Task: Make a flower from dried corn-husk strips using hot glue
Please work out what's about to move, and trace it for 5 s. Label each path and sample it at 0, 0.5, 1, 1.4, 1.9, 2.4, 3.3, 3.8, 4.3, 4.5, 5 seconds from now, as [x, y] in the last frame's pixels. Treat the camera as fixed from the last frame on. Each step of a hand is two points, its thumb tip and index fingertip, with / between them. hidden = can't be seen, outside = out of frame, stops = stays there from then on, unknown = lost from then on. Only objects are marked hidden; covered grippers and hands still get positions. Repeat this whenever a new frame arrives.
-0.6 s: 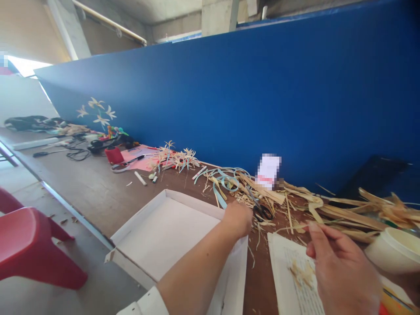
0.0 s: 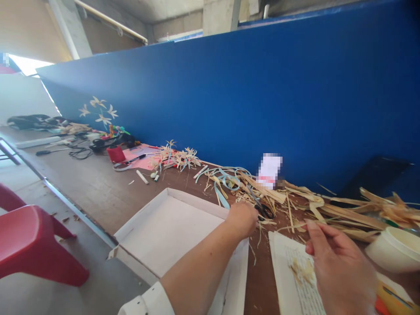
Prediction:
thin corn-husk strip: [299, 226] [300, 226] [301, 226] [291, 228] [288, 228] [287, 228] [286, 228] [290, 225] stops
left hand: [256, 222]/[254, 221] [256, 222]/[254, 220] [263, 217]/[261, 217] [266, 214]/[270, 207] [244, 203]/[245, 204] [262, 206]/[257, 210] [271, 210]/[269, 211] [286, 226]/[280, 226] [284, 230]/[279, 229] stops
right hand: [310, 222]/[309, 224] [312, 223]/[311, 224] [313, 222]/[311, 224] [303, 222]/[303, 225] [299, 222]/[299, 225] stops

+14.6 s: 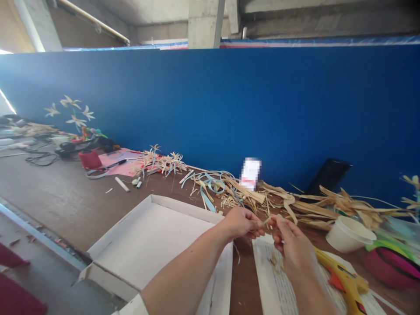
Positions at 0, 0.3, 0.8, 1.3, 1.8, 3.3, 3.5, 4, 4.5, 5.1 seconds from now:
right hand: [277, 216]/[272, 216] [273, 218]/[271, 221] [275, 219]/[272, 223] [275, 218]/[272, 223] [266, 220]/[265, 223] [269, 220]/[270, 223] [269, 220]/[270, 222] [269, 220]/[269, 222] [272, 219]/[271, 213] [271, 219]/[269, 217]

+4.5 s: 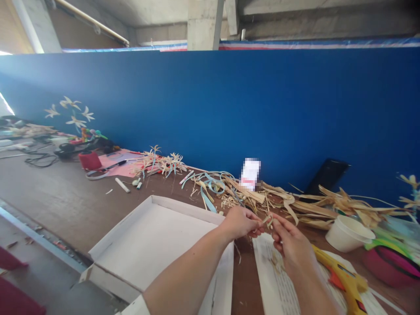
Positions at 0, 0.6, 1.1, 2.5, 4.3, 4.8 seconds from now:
right hand: [273, 219]/[271, 213] [272, 218]/[269, 217] [273, 218]/[271, 217] [269, 219]/[269, 216] [395, 300]/[396, 311] [344, 287]/[358, 310]

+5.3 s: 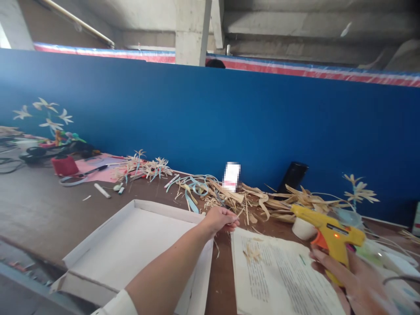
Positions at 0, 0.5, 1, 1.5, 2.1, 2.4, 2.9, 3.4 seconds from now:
thin corn-husk strip: [240, 214] [232, 205] [230, 206] [230, 202] [230, 193] [229, 192] stops
yellow hot glue gun: [331, 233] [275, 206] [272, 215] [262, 196] [251, 192] [252, 188] [248, 196] [246, 198]
left hand: [242, 217]/[238, 220] [233, 205]/[232, 209] [233, 204]/[231, 208] [232, 202]/[231, 206] [231, 194]/[233, 196] [230, 193]/[231, 195] [229, 189]/[229, 193] [228, 190]/[228, 193]
right hand: [311, 249]/[314, 237] [268, 220]/[268, 210] [260, 228]/[262, 225] [251, 203]/[251, 203] [241, 197]/[243, 196] [242, 193]/[244, 193] [238, 200]/[240, 203] [238, 203]/[240, 206]

